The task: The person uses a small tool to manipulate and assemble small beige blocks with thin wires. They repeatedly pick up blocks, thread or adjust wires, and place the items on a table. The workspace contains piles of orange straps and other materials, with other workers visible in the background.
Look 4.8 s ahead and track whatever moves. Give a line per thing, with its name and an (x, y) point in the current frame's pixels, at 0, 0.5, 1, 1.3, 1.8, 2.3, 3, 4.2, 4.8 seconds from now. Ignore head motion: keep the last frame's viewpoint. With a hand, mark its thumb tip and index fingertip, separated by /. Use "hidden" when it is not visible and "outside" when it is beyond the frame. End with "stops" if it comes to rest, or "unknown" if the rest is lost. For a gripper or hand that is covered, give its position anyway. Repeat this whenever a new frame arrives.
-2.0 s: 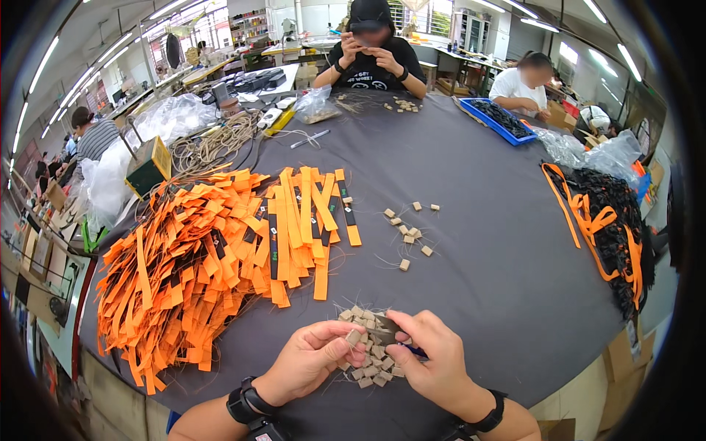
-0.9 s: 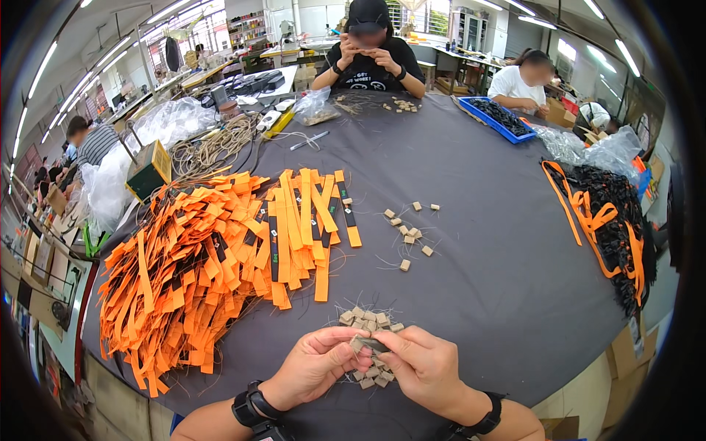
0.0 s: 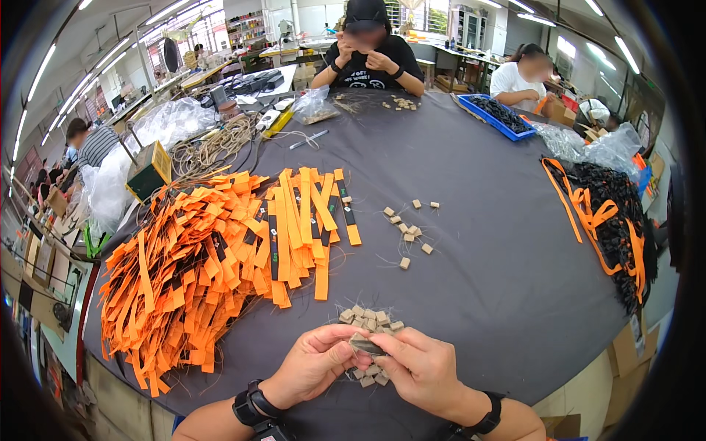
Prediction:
blue-handled thread snips: (375, 348) (492, 305) (486, 305) (491, 307) (475, 309) (469, 311) (468, 312) (474, 312) (480, 312)
small beige block: (356, 341) (297, 362) (415, 217) (424, 231) stops
small beige block: hidden hidden hidden hidden hidden (381, 297) (414, 246) stops
left hand: (345, 346)/(362, 331) (309, 376)/(301, 348) (424, 227)/(415, 211) (414, 304)/(417, 297) (394, 344)/(401, 335) (381, 293)/(382, 297) (392, 328)/(395, 317) (411, 376)/(413, 367) (415, 383)/(420, 368)
right hand: (381, 358)/(376, 337) (490, 300)/(477, 286) (488, 292)/(470, 286) (490, 294)/(473, 288) (475, 301)/(460, 295) (470, 305)/(456, 298) (467, 309)/(454, 299) (473, 303)/(461, 296) (472, 301)/(461, 288)

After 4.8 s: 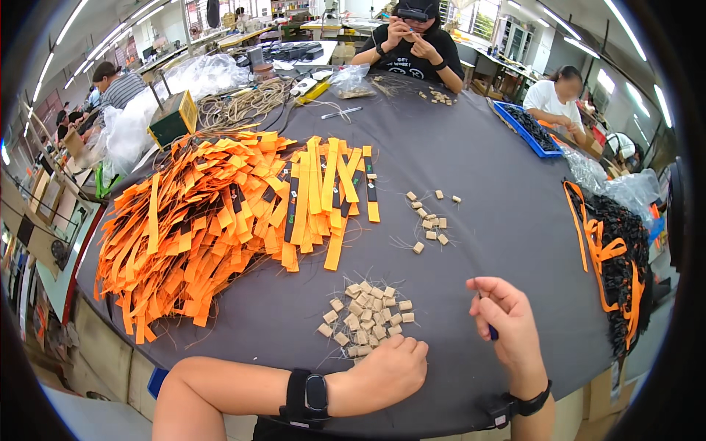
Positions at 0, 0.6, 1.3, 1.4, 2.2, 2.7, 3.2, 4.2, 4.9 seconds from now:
blue-handled thread snips: (485, 311) (381, 324) (391, 323) (385, 326) (382, 326) (382, 326) (380, 327) stops
left hand: (406, 373)/(414, 358) (344, 320)/(368, 307) (346, 319)/(368, 306) (346, 319)/(368, 307) (346, 322)/(369, 309) stops
right hand: (481, 298)/(471, 284) (387, 340)/(387, 307) (383, 341)/(392, 311) (384, 339)/(390, 312) (388, 338)/(388, 314) (388, 339)/(389, 314) (383, 339)/(385, 315) (385, 344)/(384, 318) (385, 342)/(386, 323)

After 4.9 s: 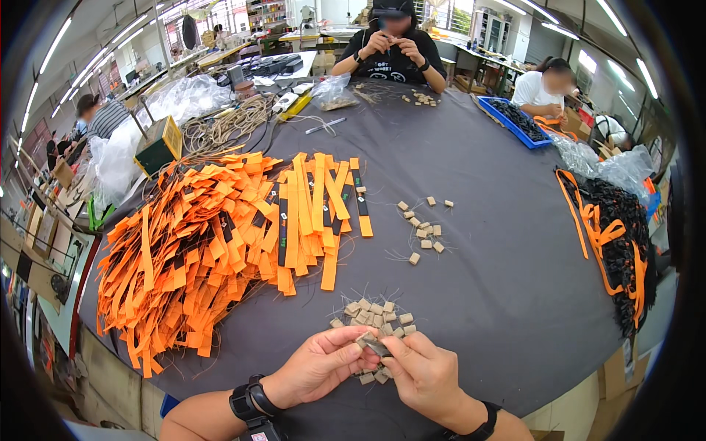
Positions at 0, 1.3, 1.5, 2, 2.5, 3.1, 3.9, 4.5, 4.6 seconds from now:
blue-handled thread snips: (381, 348) (402, 337) (385, 343) (385, 345) (383, 345) (389, 345) (387, 344) (409, 353) (405, 352)
small beige block: (363, 340) (364, 341) (362, 338) (363, 340) (364, 342) (364, 342) (364, 343) (376, 359) (376, 360)
left hand: (352, 345)/(373, 330) (356, 348)/(372, 329) (353, 345)/(370, 326) (354, 347)/(370, 327) (355, 347)/(371, 329) (353, 349)/(373, 330) (355, 348)/(373, 330) (371, 368)/(384, 342) (372, 369)/(384, 339)
right hand: (389, 358)/(387, 340) (394, 352)/(402, 322) (390, 358)/(392, 331) (389, 357)/(391, 331) (385, 358)/(386, 334) (390, 356)/(392, 335) (394, 355)/(395, 334) (380, 360)/(380, 349) (381, 360)/(379, 353)

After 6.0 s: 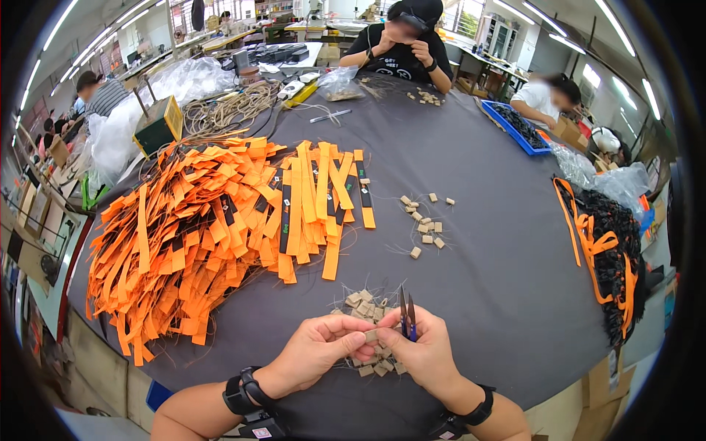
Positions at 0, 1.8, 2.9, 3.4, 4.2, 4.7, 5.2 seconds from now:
blue-handled thread snips: (408, 321) (381, 328) (378, 334) (377, 333) (403, 341) (398, 334) (386, 329)
small beige block: (372, 335) (356, 328) (359, 329) (358, 329) (369, 342) (374, 348) (357, 329)
left hand: (359, 335)/(372, 327) (347, 333)/(362, 315) (349, 336)/(364, 317) (349, 334)/(364, 318) (356, 342)/(364, 334) (364, 356)/(378, 333) (349, 333)/(362, 318)
right hand: (379, 331)/(382, 325) (385, 341)/(390, 318) (382, 346)/(385, 324) (383, 345)/(386, 324) (374, 344)/(376, 342) (381, 351)/(373, 363) (390, 344)/(397, 319)

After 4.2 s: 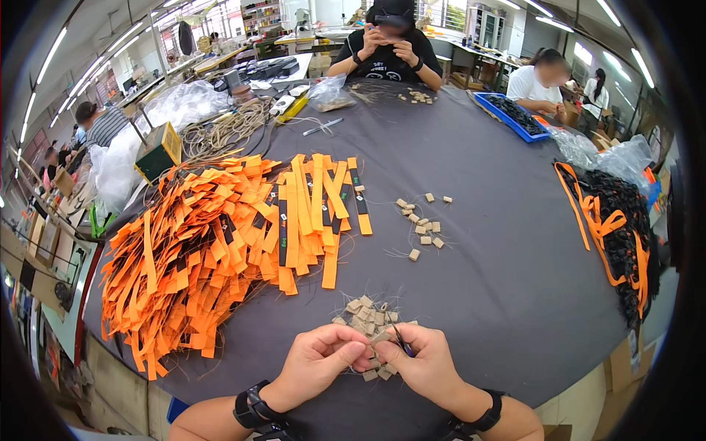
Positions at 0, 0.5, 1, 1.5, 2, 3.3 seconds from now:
blue-handled thread snips: (404, 344) (398, 337) (385, 334) (381, 336) (386, 336) (379, 340)
small beige block: (371, 347) (374, 352) (357, 334) stops
left hand: (357, 347)/(365, 339) (365, 361)/(379, 338) (349, 340)/(362, 324) (348, 342)/(364, 326) stops
right hand: (375, 348)/(377, 346) (380, 356)/(374, 367) (391, 348)/(395, 323) (387, 349)/(390, 326) stops

